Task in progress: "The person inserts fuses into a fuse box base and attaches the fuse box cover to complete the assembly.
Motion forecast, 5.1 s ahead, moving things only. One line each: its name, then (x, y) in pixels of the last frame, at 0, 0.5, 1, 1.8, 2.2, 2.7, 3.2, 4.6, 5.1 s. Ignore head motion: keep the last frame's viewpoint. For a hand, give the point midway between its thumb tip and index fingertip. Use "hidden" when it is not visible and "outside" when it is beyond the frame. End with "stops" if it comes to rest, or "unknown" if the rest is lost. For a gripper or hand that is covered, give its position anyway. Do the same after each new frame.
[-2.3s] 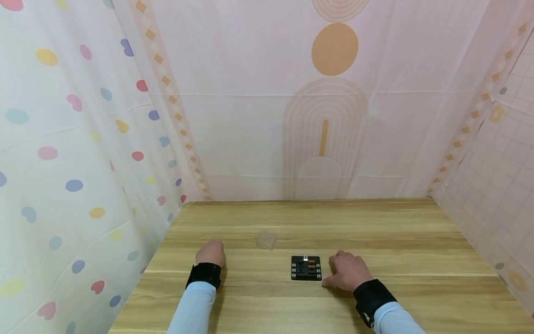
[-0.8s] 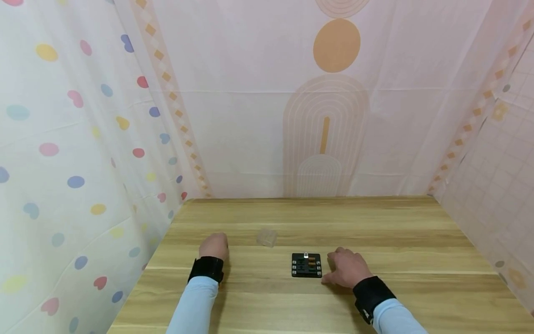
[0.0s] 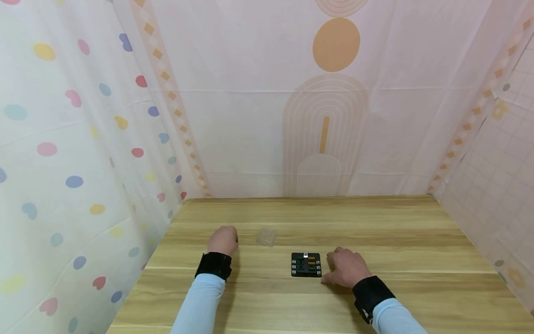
green blade fuse: (237, 239) (243, 239) (250, 237) (259, 237) (267, 238) (276, 239) (283, 244) (296, 250) (299, 252)
left hand: (223, 243) (229, 240) (237, 238) (246, 237) (254, 241) (262, 242) (267, 245) (281, 252) (284, 253)
right hand: (313, 268) (312, 269) (311, 268) (309, 266) (308, 266) (306, 266) (304, 265) (298, 267) (298, 267)

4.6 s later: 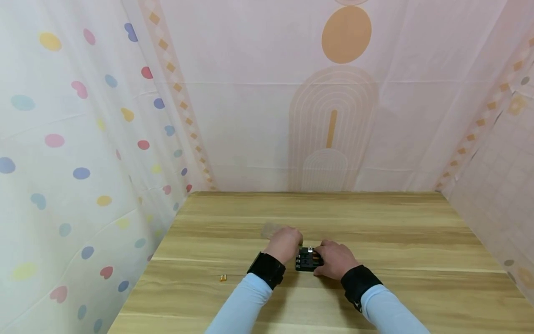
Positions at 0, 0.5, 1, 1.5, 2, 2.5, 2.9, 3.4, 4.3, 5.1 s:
left hand: (286, 247) (288, 248) (291, 254) stops

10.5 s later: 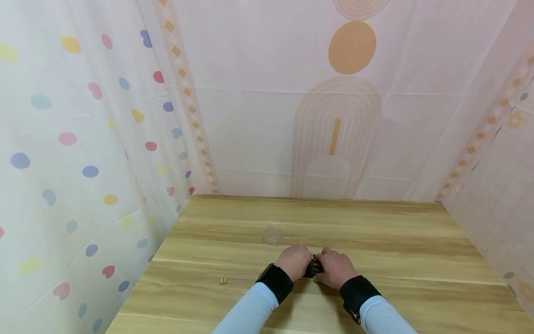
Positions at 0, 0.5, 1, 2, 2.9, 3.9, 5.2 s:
left hand: (293, 262) (291, 262) (286, 260) (268, 254) (252, 253) (238, 251) (218, 265)
right hand: (303, 268) (303, 269) (304, 269) (309, 266) (314, 266) stops

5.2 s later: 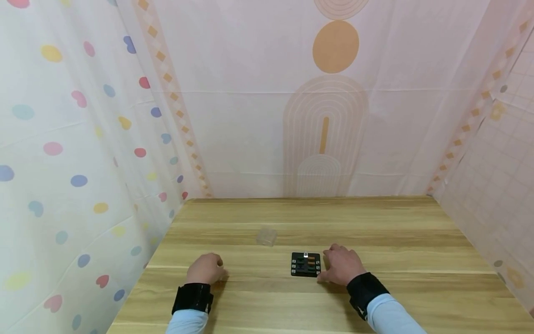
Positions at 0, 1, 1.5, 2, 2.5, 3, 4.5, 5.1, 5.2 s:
left hand: (213, 269) (211, 277) (211, 281) (211, 279) (213, 275) stops

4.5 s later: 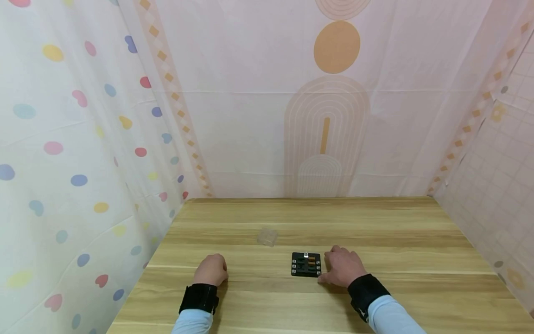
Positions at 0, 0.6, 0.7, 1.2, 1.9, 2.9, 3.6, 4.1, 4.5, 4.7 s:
left hand: (214, 272) (214, 272) (214, 272) (216, 265) (228, 260) (249, 254) (258, 253) (264, 253) (267, 252) (270, 252)

